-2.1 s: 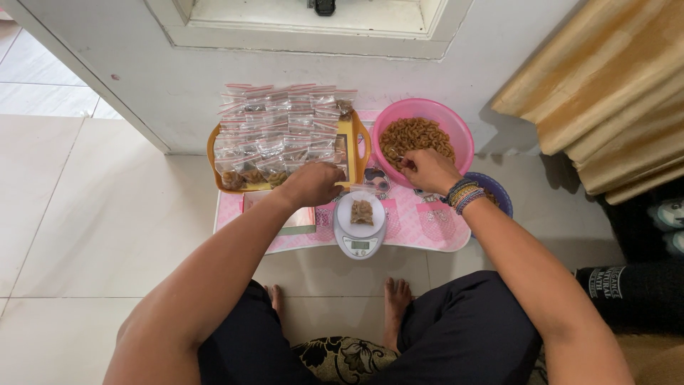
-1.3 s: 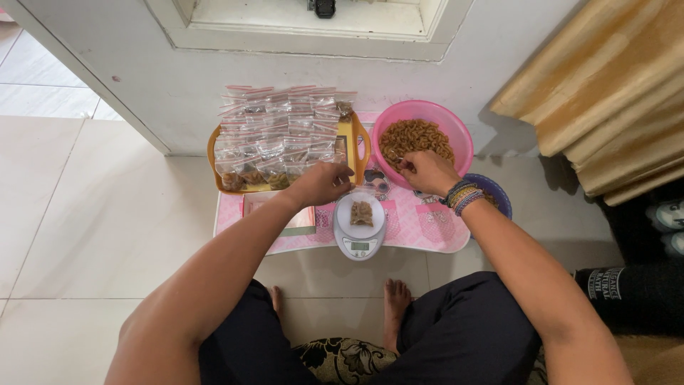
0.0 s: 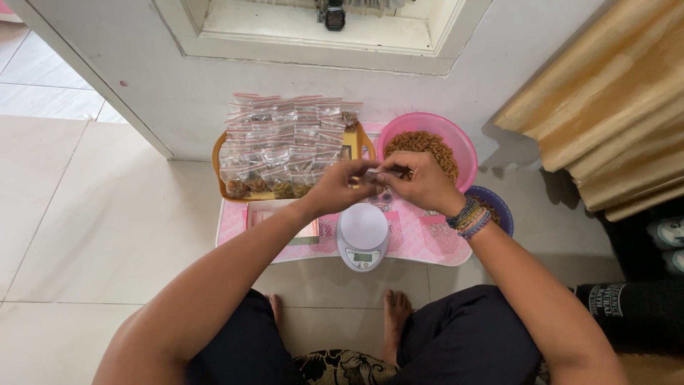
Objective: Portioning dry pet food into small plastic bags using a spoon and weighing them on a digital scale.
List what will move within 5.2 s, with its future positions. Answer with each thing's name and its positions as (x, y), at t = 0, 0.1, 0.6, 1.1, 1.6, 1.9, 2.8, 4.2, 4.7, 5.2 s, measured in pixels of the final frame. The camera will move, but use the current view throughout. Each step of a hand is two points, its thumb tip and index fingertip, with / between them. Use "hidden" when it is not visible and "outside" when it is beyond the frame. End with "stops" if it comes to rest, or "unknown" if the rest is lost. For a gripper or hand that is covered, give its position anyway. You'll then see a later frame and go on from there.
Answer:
left hand: (380, 193)/(383, 167) (380, 190)/(385, 181) (386, 187)/(389, 177) (381, 180)/(382, 172) (381, 181)/(385, 169) (378, 175)/(384, 166) (377, 180)/(379, 171) (382, 188)/(385, 180) (380, 190)/(383, 185) (378, 186)/(378, 183)
right hand: (381, 178)/(379, 175) (382, 176)/(379, 175) (381, 173)/(382, 172) (388, 171)/(389, 162) (395, 166)/(394, 163) (394, 165)/(395, 161) (391, 167)/(390, 162) (373, 177)/(374, 175) (370, 180)/(374, 178) (374, 183)/(376, 168)

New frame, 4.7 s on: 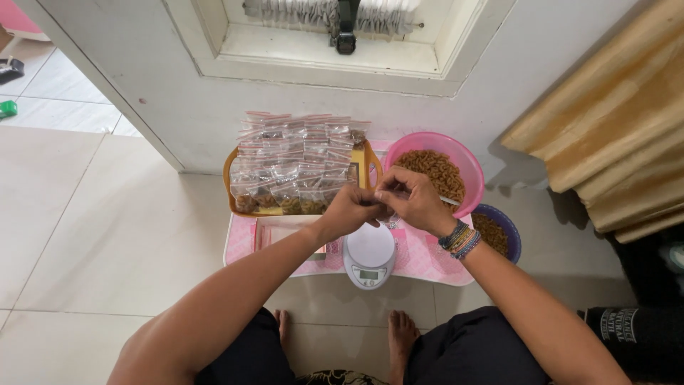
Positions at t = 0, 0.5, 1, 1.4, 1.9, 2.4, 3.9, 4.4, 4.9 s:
small clear zip bag: (382, 207) (382, 198) (378, 172) (369, 140) (358, 134) (352, 137) (358, 139) stops
small clear zip bag: hidden hidden hidden hidden hidden hidden (306, 221) (326, 191) (361, 193)
left hand: (387, 208)/(390, 203) (384, 204)/(385, 201) (361, 198)/(364, 168) (328, 214)/(321, 214) (309, 219)/(297, 226) (297, 234)/(295, 232) (294, 215)/(295, 214) (315, 183)/(308, 190) (347, 187)/(346, 184)
right hand: (377, 198)/(380, 196) (381, 202)/(383, 187) (388, 170)/(387, 169) (379, 137)/(377, 135) (363, 136)/(360, 131) (360, 143)/(363, 129) (386, 137)/(386, 127) (356, 170)/(355, 152) (376, 184)/(377, 184)

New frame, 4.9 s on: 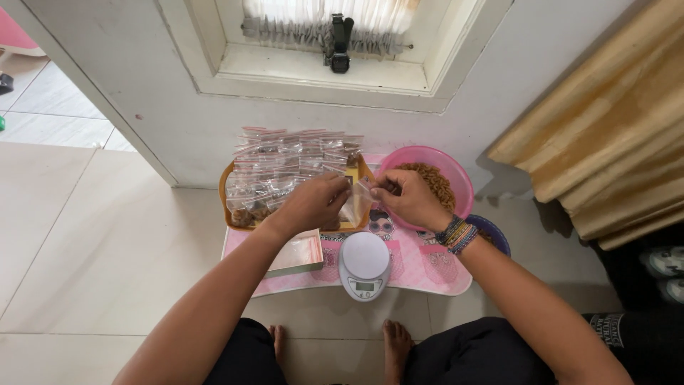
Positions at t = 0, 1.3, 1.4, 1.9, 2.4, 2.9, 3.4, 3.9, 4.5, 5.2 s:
small clear zip bag: (358, 201) (375, 191) (373, 193) (373, 197) (362, 194) (366, 201) stops
metal spoon: (409, 190) (409, 190) (409, 190) (409, 190) (419, 198) (425, 195) (436, 191) (425, 195) (429, 188) (406, 194)
left hand: (345, 195)/(343, 192) (383, 207)/(385, 168) (381, 208)/(383, 170) (379, 209)/(381, 176) (371, 207)/(371, 177) (376, 215)/(374, 184) (376, 215)/(373, 183) (378, 220)/(376, 189) (377, 220)/(374, 194) (377, 215)/(371, 189)
right hand: (373, 192)/(374, 192) (382, 187)/(392, 182) (382, 188)/(390, 182) (384, 198)/(378, 190) (431, 201)/(430, 199) (437, 204)/(434, 203) (448, 195)/(449, 193) (435, 195)/(441, 197) (438, 188)/(454, 194) (413, 191)/(432, 193)

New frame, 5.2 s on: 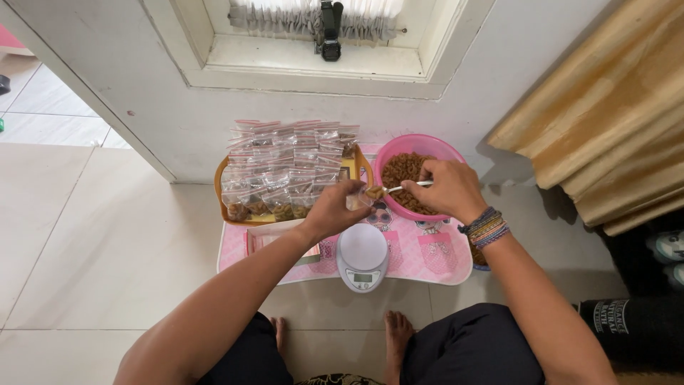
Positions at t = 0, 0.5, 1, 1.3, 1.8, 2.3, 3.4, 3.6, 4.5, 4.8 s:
metal spoon: (397, 189) (380, 197) (383, 193) (385, 191) (381, 193) (391, 174) (423, 192) (423, 190) (397, 190) (386, 195)
left hand: (370, 211)/(364, 184) (373, 214)/(368, 191) (379, 220)/(377, 193) (372, 226)/(376, 190) (369, 211)/(365, 185) (365, 205)/(361, 183) (369, 207)/(365, 184) (367, 207)/(364, 183) (374, 213)/(366, 188) (380, 218)/(374, 193)
right hand: (406, 185)/(426, 187) (378, 194)/(397, 194) (385, 192)/(402, 189) (386, 191)/(405, 188) (387, 190)/(406, 188) (407, 173)/(427, 173) (435, 190)/(449, 195) (436, 190)/(451, 194) (407, 188)/(428, 190) (390, 192)/(410, 187)

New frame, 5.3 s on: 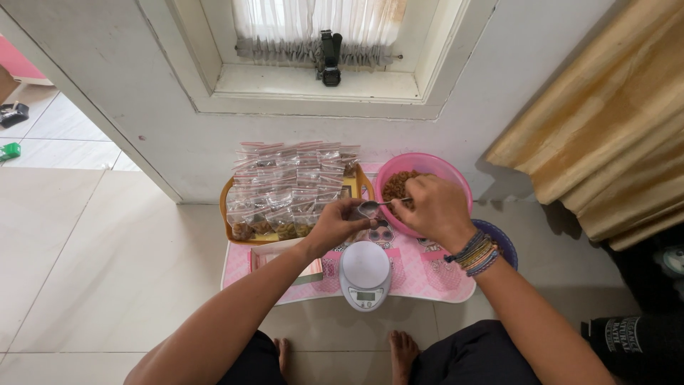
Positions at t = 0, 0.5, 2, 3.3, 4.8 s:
metal spoon: (386, 203) (439, 197) (410, 199) (425, 198) (396, 203)
right hand: (394, 203)/(415, 197) (453, 196)/(461, 196) (426, 198)/(439, 199) (444, 202)/(443, 203) (408, 204)/(420, 205)

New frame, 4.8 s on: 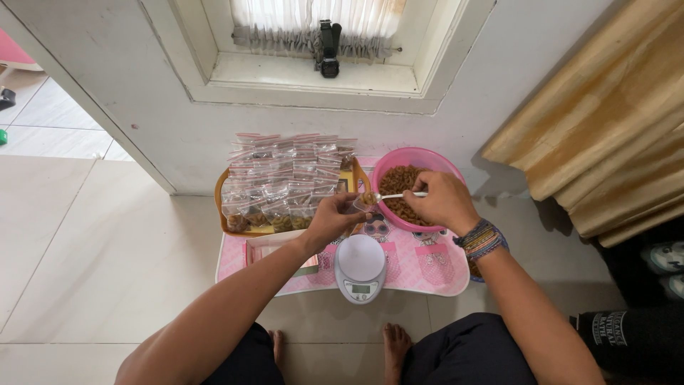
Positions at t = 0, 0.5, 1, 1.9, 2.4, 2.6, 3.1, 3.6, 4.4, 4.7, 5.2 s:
metal spoon: (392, 196) (399, 179) (419, 206) (416, 189) (382, 192) (379, 190) (425, 186) (415, 211) (412, 206) (418, 197) (414, 189)
left hand: (368, 219)/(363, 198) (367, 218)/(362, 196) (368, 217)/(363, 195) (370, 217)/(362, 197) (370, 211)/(359, 194) (366, 207)/(356, 192) (361, 205)/(355, 191) (363, 208)/(358, 193) (367, 209)/(360, 193) (364, 208)/(359, 192) (364, 216)/(361, 196)
right hand: (405, 196)/(417, 197) (420, 184)/(426, 182) (433, 206)/(437, 208) (435, 191)/(443, 196) (399, 196)/(405, 198) (397, 194)/(403, 197) (440, 190)/(444, 191) (433, 211)/(438, 211) (426, 207)/(431, 209) (434, 200)/(440, 202) (429, 191)/(440, 193)

